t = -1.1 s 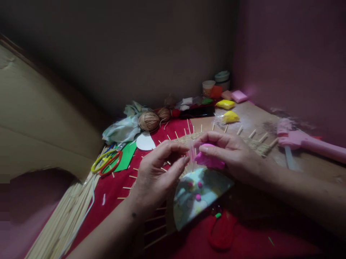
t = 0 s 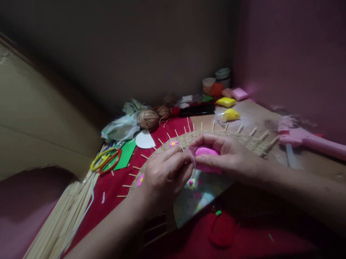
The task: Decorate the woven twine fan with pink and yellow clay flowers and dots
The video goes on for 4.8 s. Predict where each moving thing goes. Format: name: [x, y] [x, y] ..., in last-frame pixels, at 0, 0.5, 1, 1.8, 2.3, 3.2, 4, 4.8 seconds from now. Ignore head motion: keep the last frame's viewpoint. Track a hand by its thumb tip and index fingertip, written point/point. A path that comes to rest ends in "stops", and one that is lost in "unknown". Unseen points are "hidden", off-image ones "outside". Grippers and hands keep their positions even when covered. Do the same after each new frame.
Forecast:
bag of bright pink clay: [207, 158] [210, 152] [211, 151] [208, 152] [209, 149] [211, 149] [211, 150] [214, 146]
left hand: [190, 164]/[195, 165] [174, 146]/[176, 148] [180, 151]/[176, 143] [189, 162]/[193, 158] [182, 152]/[180, 153] [174, 145]/[172, 149] [174, 143]/[177, 140] [174, 146]/[173, 148]
right hand: [194, 158]/[191, 152] [197, 149]/[194, 145] [198, 147]/[196, 144] [197, 151]/[194, 148] [198, 145]/[195, 143] [199, 146]/[197, 144] [199, 146]/[197, 144] [203, 141]/[202, 138]

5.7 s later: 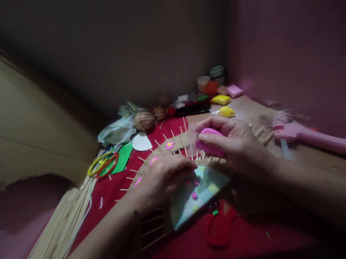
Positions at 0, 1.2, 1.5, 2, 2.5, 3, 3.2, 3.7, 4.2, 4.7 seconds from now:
bag of bright pink clay: [210, 141] [204, 148] [200, 153] [199, 155] [197, 159] [196, 160] [197, 156] [198, 155] [196, 156] [200, 149]
left hand: [194, 173]/[199, 172] [180, 154]/[179, 149] [184, 155]/[180, 144] [185, 161]/[189, 156] [186, 164]/[190, 164] [183, 167]/[177, 172] [176, 164]/[172, 166] [185, 163]/[186, 161] [183, 164]/[184, 168] [172, 151]/[172, 153]
right hand: [200, 136]/[197, 135] [195, 140]/[192, 143] [193, 145]/[188, 150] [190, 147]/[186, 151] [189, 152]/[184, 155] [190, 154]/[183, 151] [191, 151]/[186, 148] [191, 149]/[185, 147] [187, 160]/[184, 151] [188, 155]/[188, 146]

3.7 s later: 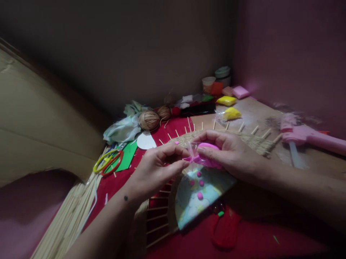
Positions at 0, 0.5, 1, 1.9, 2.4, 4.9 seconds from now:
bag of bright pink clay: [207, 154] [205, 155] [209, 149] [208, 150] [211, 149] [269, 184]
small pink clay ball: hidden hidden [178, 150] [173, 141] [174, 143] hidden
left hand: [191, 163]/[192, 161] [189, 163]/[190, 168] [179, 150]/[179, 152] [173, 146]/[174, 149] [174, 149]/[172, 149] [184, 127]/[180, 133]
right hand: [197, 148]/[192, 147] [193, 160]/[190, 150] [195, 155]/[194, 146] [194, 154]/[195, 148] [197, 151]/[195, 144] [193, 139]/[189, 138]

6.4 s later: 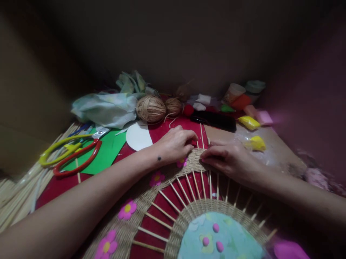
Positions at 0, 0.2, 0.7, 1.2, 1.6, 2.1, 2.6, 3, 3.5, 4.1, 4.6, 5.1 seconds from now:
right hand: [205, 159]/[202, 162] [204, 159]/[200, 162] [207, 161]/[199, 163] [210, 162]/[199, 162] [215, 163]/[202, 165] [222, 165]/[208, 164] [228, 236]/[224, 245] [215, 161]/[215, 164] [209, 161]/[203, 164] [212, 165]/[204, 165] [233, 215]/[232, 229] [222, 190]/[225, 199]

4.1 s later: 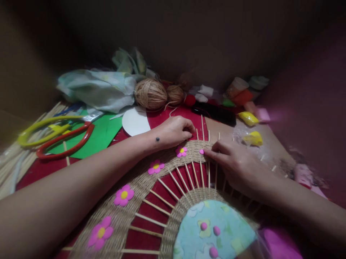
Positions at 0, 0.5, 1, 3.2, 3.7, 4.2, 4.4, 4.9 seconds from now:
right hand: [212, 156]/[204, 155] [233, 203]/[231, 215] [224, 179]/[225, 188] [215, 251]/outside [211, 145]/[210, 148] [208, 143]/[202, 148] [206, 149]/[202, 150] [206, 154]/[204, 155]

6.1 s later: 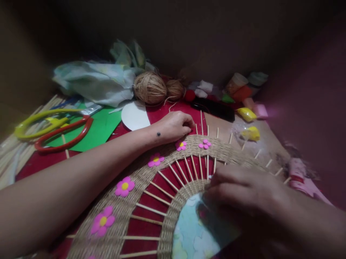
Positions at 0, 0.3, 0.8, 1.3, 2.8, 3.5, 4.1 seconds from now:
yellow clay in loose clear bag: [251, 134] [251, 134] [251, 134] [251, 134] [251, 134] [251, 134] [244, 128]
left hand: [190, 130]/[194, 130] [189, 130]/[194, 131] [189, 130]/[194, 131] [189, 130]/[194, 131] [190, 128]/[193, 128] [188, 125]/[187, 125] [188, 126]/[186, 125]
right hand: [224, 213]/[216, 214] [207, 224]/[207, 229] [202, 139]/[199, 143] [203, 143]/[196, 145] [225, 144]/[214, 146] [263, 141]/[248, 140] [242, 133]/[239, 127]

